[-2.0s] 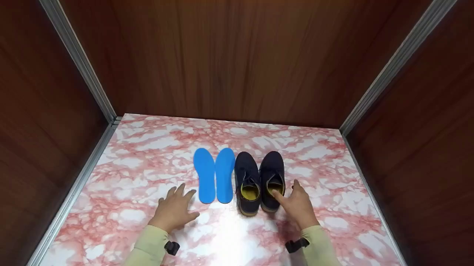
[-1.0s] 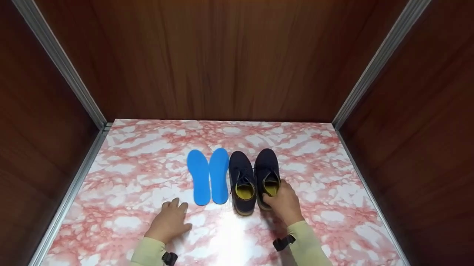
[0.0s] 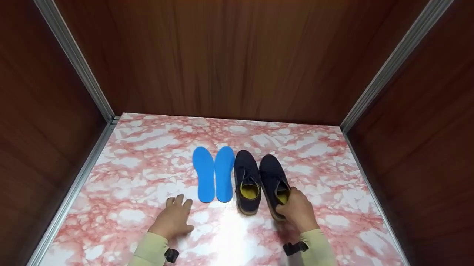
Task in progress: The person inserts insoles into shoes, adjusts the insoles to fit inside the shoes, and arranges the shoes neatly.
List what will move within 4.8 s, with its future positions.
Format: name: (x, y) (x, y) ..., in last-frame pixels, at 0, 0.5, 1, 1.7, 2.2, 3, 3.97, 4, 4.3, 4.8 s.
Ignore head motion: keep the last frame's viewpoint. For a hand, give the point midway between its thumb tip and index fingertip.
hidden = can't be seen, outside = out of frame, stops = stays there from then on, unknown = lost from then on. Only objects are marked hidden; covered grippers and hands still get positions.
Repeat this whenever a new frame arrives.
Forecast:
navy shoe with yellow lining: (275, 185) (273, 183) (276, 186) (279, 188) (280, 189) (287, 198) (293, 213) (293, 214) (293, 217) (288, 224)
right hand: (286, 199) (284, 182) (288, 188) (289, 183) (288, 187) (296, 194) (300, 208) (300, 209) (301, 212) (296, 219)

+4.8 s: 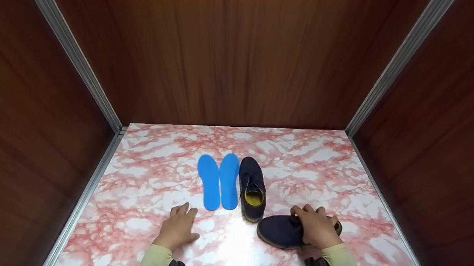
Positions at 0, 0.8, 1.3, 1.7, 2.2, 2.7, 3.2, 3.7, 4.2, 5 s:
navy shoe with yellow lining: (295, 231) (264, 235) (250, 231) (242, 228) (236, 226) (231, 223) (236, 218) stops
navy shoe with yellow lining: (252, 188) (249, 186) (247, 184) (247, 183) (247, 179) stops
blue insole: (229, 181) (229, 181) (225, 177) (223, 174) stops
left hand: (202, 220) (202, 220) (204, 221) (224, 222) (224, 221) (216, 219) (217, 214) (218, 213) (218, 212) (215, 202)
right hand: (302, 225) (272, 228) (256, 222) (248, 219) (244, 217) (258, 216) (265, 214) stops

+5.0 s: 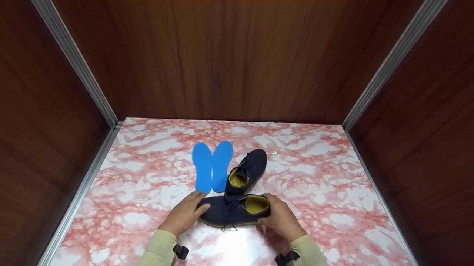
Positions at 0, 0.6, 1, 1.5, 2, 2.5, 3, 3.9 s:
blue and black insole: (202, 168) (197, 171) (197, 171) (197, 171) (195, 170) (191, 167) (182, 171) (184, 170)
left hand: (213, 196) (198, 193) (197, 191) (198, 191) (196, 189) (192, 182) (184, 185) (185, 187)

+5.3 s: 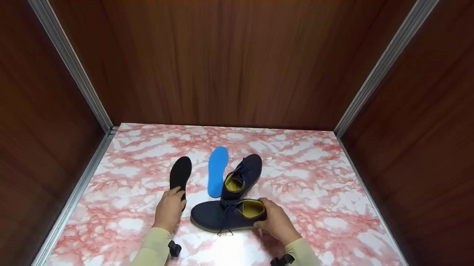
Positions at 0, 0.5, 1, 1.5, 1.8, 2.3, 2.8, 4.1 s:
left hand: (189, 193) (189, 195) (189, 189) (184, 189) (185, 187) (182, 190) (180, 193) (195, 177)

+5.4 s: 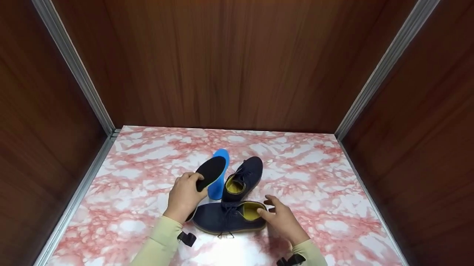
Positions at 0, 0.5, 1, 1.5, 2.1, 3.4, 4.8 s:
blue and black insole: (201, 183) (211, 187) (219, 187) (234, 188) (243, 193) (249, 205) (259, 202)
left hand: (210, 181) (217, 186) (226, 187) (239, 189) (247, 194) (247, 198) (255, 210)
right hand: (265, 200) (269, 191) (264, 190) (257, 192) (249, 191) (258, 194) (259, 197)

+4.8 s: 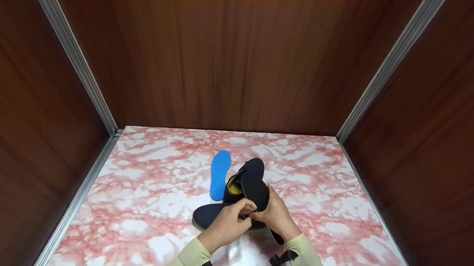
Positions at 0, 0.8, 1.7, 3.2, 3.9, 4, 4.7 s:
navy shoe with yellow lining: (218, 216) (236, 221) (232, 218) (233, 225) (227, 220) (227, 220) (237, 219)
blue and black insole: (261, 203) (270, 207) (270, 209) (265, 209) stops
left hand: (257, 211) (243, 206) (230, 212) (247, 205) (246, 207) (245, 207) (244, 203)
right hand: (261, 198) (270, 197) (270, 204) (267, 203) stops

